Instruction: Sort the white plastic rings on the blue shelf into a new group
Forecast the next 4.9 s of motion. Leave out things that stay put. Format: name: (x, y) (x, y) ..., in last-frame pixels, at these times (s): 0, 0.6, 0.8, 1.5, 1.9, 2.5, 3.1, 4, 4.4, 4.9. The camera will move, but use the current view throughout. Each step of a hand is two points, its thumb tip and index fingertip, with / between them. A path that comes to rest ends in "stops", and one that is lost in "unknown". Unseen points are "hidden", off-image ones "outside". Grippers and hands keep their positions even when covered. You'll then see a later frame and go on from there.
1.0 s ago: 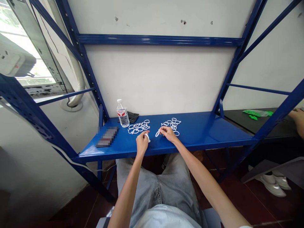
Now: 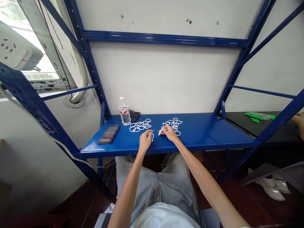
white plastic ring: (152, 136) (155, 141) (155, 141) (150, 133) (152, 134) (155, 134) (170, 128) hidden hidden hidden
white plastic ring: hidden hidden hidden hidden hidden hidden hidden (154, 137) (170, 127) hidden
left hand: (151, 133)/(154, 132) (161, 136)/(157, 137) (160, 136)/(157, 135) (149, 132)/(153, 131) (154, 134)/(156, 131) (158, 134)/(157, 133) (139, 129)/(139, 130) (148, 139)/(148, 140) (136, 131)/(136, 130) (143, 138)/(142, 139)
right hand: (160, 128)/(162, 130) (158, 132)/(157, 134) (159, 132)/(158, 134) (152, 134)/(151, 137) (155, 134)/(156, 134) (156, 134)/(159, 134) (169, 128)/(167, 128) (151, 142)/(150, 135) (166, 129)/(168, 123) (146, 143)/(146, 134)

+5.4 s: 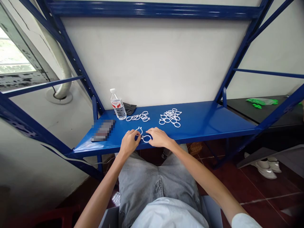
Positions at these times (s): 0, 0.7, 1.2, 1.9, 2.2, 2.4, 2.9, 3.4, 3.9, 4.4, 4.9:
white plastic ring: (146, 139) (152, 137) (159, 136) (171, 124) (171, 124) (171, 124) (171, 124) (171, 124) hidden hidden hidden
white plastic ring: (139, 131) (139, 131) (139, 131) (140, 133) (154, 137) (154, 136) (155, 138) (156, 136) (185, 121) stops
white plastic ring: hidden hidden hidden hidden hidden hidden hidden hidden hidden (156, 131) (159, 137)
white plastic ring: hidden hidden hidden hidden hidden hidden hidden hidden hidden (152, 131) (152, 138)
left hand: (140, 135)/(140, 136) (147, 136)/(149, 134) (153, 137)/(154, 138) (144, 133)/(141, 131) (154, 140)/(156, 132) (154, 141)/(157, 133) (155, 141)/(158, 135) (156, 136)/(156, 128) (148, 123)/(148, 124) (157, 136)/(158, 138) (161, 139)/(156, 130)
right hand: (150, 139)/(145, 133) (149, 141)/(146, 136) (155, 140)/(154, 134) (168, 130)/(168, 121) (162, 134)/(159, 134) (161, 136)/(159, 136) (161, 136)/(161, 138) (162, 133)/(159, 134) (176, 123)/(173, 121) (159, 135)/(158, 135) (161, 134)/(161, 136)

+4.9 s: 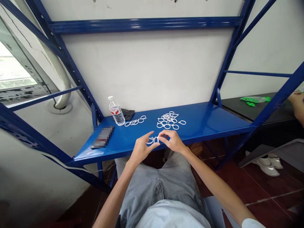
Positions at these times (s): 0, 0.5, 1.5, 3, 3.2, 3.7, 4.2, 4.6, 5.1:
white plastic ring: (156, 140) (156, 142) (159, 140) (171, 126) (171, 127) (171, 127) (162, 129) (161, 125) (161, 125)
white plastic ring: hidden hidden hidden (140, 124) (141, 125) (141, 133) (139, 133) (146, 134) (151, 136)
left hand: (158, 142)/(154, 133) (160, 144)/(157, 139) (160, 141)/(161, 138) (142, 124)/(141, 125) (142, 126)/(141, 128) (139, 133)/(137, 136) (137, 132)/(137, 135) (145, 132)/(145, 135) (150, 134)/(150, 137)
right hand: (158, 137)/(158, 139) (157, 138)/(158, 140) (156, 142)/(154, 138) (173, 126)/(172, 128) (174, 126)/(173, 126) (172, 127)/(172, 128) (165, 130)/(164, 129) (160, 136)/(158, 129) (155, 141)/(153, 139)

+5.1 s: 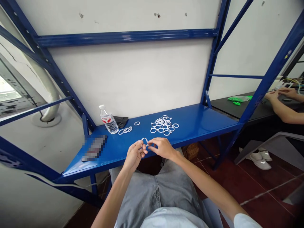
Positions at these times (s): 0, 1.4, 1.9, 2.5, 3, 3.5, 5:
white plastic ring: (144, 142) (145, 145) (147, 148) (161, 129) hidden hidden hidden
white plastic ring: (128, 129) (128, 129) (128, 129) (129, 131) (148, 141) (147, 142) (145, 142)
left hand: (143, 140)/(143, 144) (149, 148)/(148, 141) (143, 145)/(143, 139) (128, 133)/(128, 134) (145, 144)/(147, 145) (146, 145)/(147, 140) (141, 142)/(147, 138)
right hand: (148, 147)/(147, 145) (150, 146)/(150, 148) (152, 147)/(149, 147) (160, 134)/(157, 130) (151, 141)/(148, 138) (152, 141)/(150, 141) (148, 141)/(142, 145)

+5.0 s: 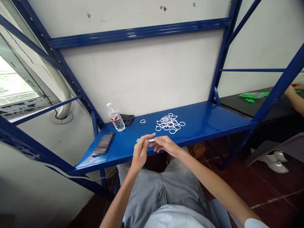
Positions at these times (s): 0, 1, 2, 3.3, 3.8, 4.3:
white plastic ring: (152, 140) (156, 139) (167, 127) hidden hidden hidden
white plastic ring: (139, 140) (139, 140) (141, 141) (155, 141) (154, 140) (156, 147)
left hand: (148, 139)/(153, 136) (151, 139)/(152, 141) (144, 141)/(141, 134) (151, 140)/(152, 141) (149, 139)/(151, 141) (143, 128)/(144, 129)
right hand: (154, 139)/(148, 143) (153, 142)/(152, 137) (166, 129)/(168, 119) (155, 145)/(159, 149) (154, 145)/(157, 148) (157, 150)/(160, 152)

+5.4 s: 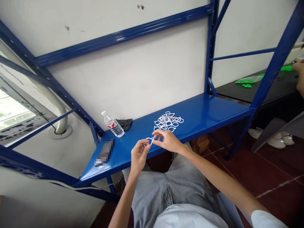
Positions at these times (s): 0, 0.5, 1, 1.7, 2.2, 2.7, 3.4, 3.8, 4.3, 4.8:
pile of white plastic rings: (168, 122) (168, 122) (168, 122) (166, 121) (166, 122) (165, 121) (141, 131) (136, 136) (137, 135) (138, 135)
white plastic ring: (149, 142) (148, 144) (150, 145) (171, 129) hidden hidden hidden hidden hidden hidden
left hand: (150, 144)/(148, 143) (152, 145)/(150, 137) (153, 147)/(152, 141) (164, 128)/(159, 123) (175, 127)/(170, 120) (179, 120)/(177, 113) (155, 127)/(152, 124) (164, 133)/(163, 126) (148, 137)/(152, 131) (149, 144)/(151, 144)
right hand: (153, 142)/(151, 138) (153, 141)/(154, 142) (154, 142)/(156, 144) (171, 125)/(169, 122) (175, 122)/(172, 118) (181, 118)/(178, 114) (182, 116)/(178, 115) (182, 116)/(178, 116) stops

